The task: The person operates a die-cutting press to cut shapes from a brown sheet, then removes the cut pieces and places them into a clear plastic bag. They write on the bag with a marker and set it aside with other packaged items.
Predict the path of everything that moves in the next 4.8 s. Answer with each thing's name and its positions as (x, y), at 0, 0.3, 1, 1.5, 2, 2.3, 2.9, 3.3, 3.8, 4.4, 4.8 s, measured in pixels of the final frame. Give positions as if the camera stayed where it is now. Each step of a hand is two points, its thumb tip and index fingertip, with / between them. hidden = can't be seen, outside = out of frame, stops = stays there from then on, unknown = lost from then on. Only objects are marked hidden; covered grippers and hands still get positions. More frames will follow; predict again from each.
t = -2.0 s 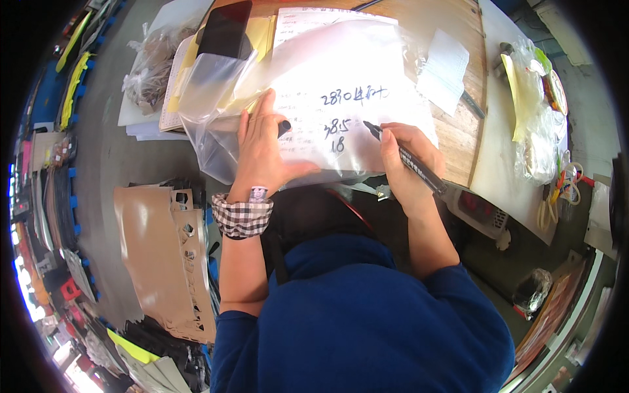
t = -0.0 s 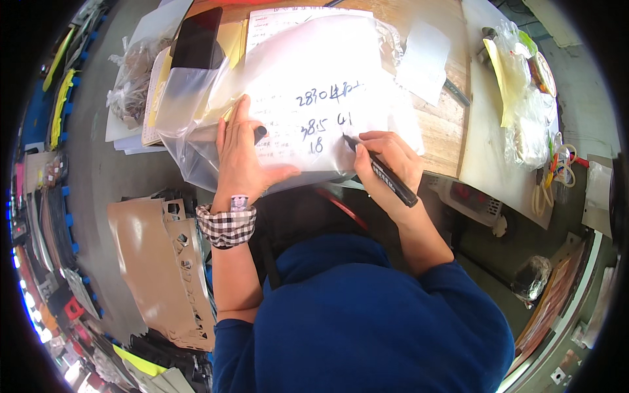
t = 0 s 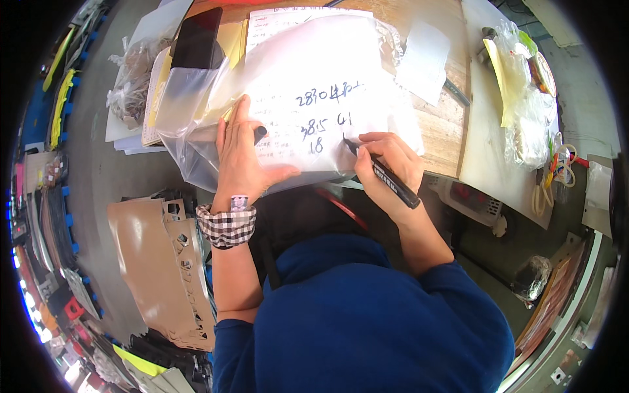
black marker pen: (382, 174) (380, 173) (386, 167) (409, 152) (397, 146) (388, 152) (395, 150) (407, 163) (390, 163) (393, 166) (446, 156)
black marker cap: (259, 134) (260, 134) (260, 134) (246, 140) (240, 143) (240, 143) (241, 143) (235, 147) stops
large clear plastic bag with writing: (285, 108) (285, 108) (285, 107) (269, 109) (270, 108) (269, 107) (269, 110) (265, 112) (263, 109) (264, 108) (266, 116)
right hand: (361, 150)/(367, 149) (358, 153)/(365, 153) (370, 145)/(376, 144) (387, 126)/(385, 126) (371, 122)/(375, 122) (366, 129)/(373, 131) (373, 130)/(379, 130) (383, 140)/(389, 146) (368, 146)/(375, 149) (374, 145)/(380, 146) (433, 128)/(429, 129)

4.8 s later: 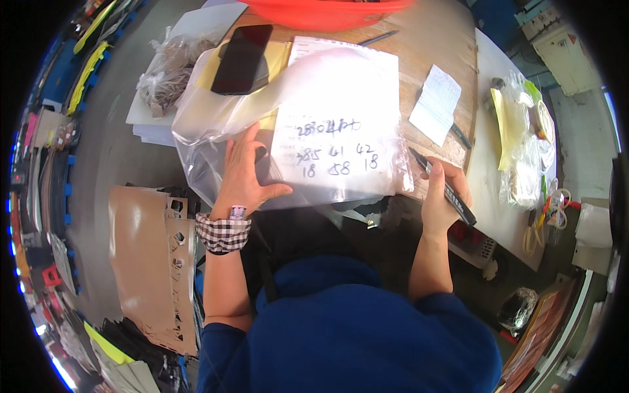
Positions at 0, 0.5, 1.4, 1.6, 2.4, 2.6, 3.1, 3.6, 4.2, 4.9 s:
black marker pen: (444, 189) (385, 198) (347, 256) (348, 247) (446, 171) (437, 166) hidden hidden hidden hidden
black marker cap: (259, 153) (281, 183) (260, 301) (263, 288) (408, 154) (397, 154) hidden hidden hidden hidden
large clear plastic bag with writing: (291, 133) (284, 149) (284, 149) (284, 149) (291, 145) (275, 165) (272, 197) (238, 194) (229, 219) (186, 219)
left hand: (290, 187)/(262, 148) (295, 182)/(294, 167) (284, 286)/(283, 291) (286, 265)/(292, 278) (200, 182)/(202, 180) (180, 206)/(174, 196) (263, 281)/(269, 277) (259, 282)/(253, 283) (181, 275)/(160, 261) (188, 282)/(157, 277)
right hand: (436, 163)/(432, 164) (353, 193)/(352, 191) (293, 263)/(300, 277) (292, 252)/(293, 263) (453, 163)/(425, 151) (446, 157)/(418, 155) (269, 275)/(278, 258) (264, 235)/(276, 247) (293, 166)/(287, 166) (206, 267)/(202, 258)

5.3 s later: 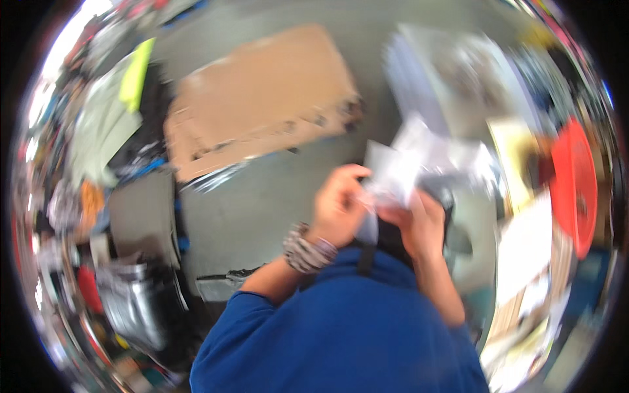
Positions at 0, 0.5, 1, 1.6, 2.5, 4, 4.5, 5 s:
large clear plastic bag with writing: (418, 172) (363, 220) (406, 212) (422, 93) (510, 74) (491, 87) (482, 80) (470, 85)
larger tied bag of brown pieces: (461, 67) (461, 67) (461, 67) (461, 67) (456, 66) (478, 73) (483, 39) (475, 50)
left hand: (366, 200)/(365, 191) (260, 141)/(275, 136) (287, 154)/(292, 155) (371, 55)/(372, 56) (446, 55)/(435, 57) (461, 63)/(462, 71) (452, 21)/(455, 29) (458, 58)/(452, 59)
right hand: (412, 194)/(394, 190) (454, 239)/(434, 254) (447, 258)/(473, 210) (457, 125)/(471, 106) (525, 72)/(542, 113) (457, 87)/(473, 88) (488, 94)/(480, 100) (462, 92)/(450, 80)

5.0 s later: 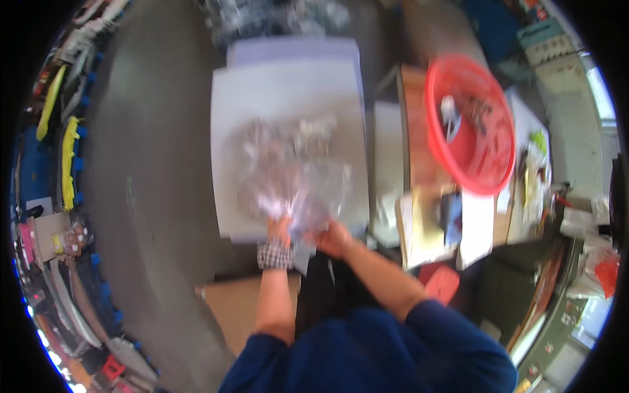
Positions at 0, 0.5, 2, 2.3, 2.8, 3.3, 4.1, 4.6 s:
large clear plastic bag with writing: (316, 196) (326, 258) (342, 263) (352, 277) (325, 185) (305, 181) (319, 182) (324, 186)
larger tied bag of brown pieces: (279, 189) (304, 249) (339, 261) (348, 246) (317, 182) (315, 193) (315, 193) hidden
small tied bag of brown pieces: (263, 142) (263, 142) (263, 142) (263, 142) (263, 142) (270, 155) (261, 227) (313, 191)
left hand: (288, 212)/(277, 202) (300, 278)/(304, 259) (342, 283)/(341, 273) (364, 260)/(364, 250) (327, 210)/(326, 203) (265, 154)/(249, 159) (244, 242)/(249, 233) (330, 204)/(326, 186)
right hand: (327, 214)/(309, 219) (347, 265)/(342, 280) (301, 272)/(290, 239) (366, 333)/(330, 286) (396, 233)/(373, 187) (392, 204)/(376, 178) (378, 193)/(356, 179) (390, 212)/(373, 189)

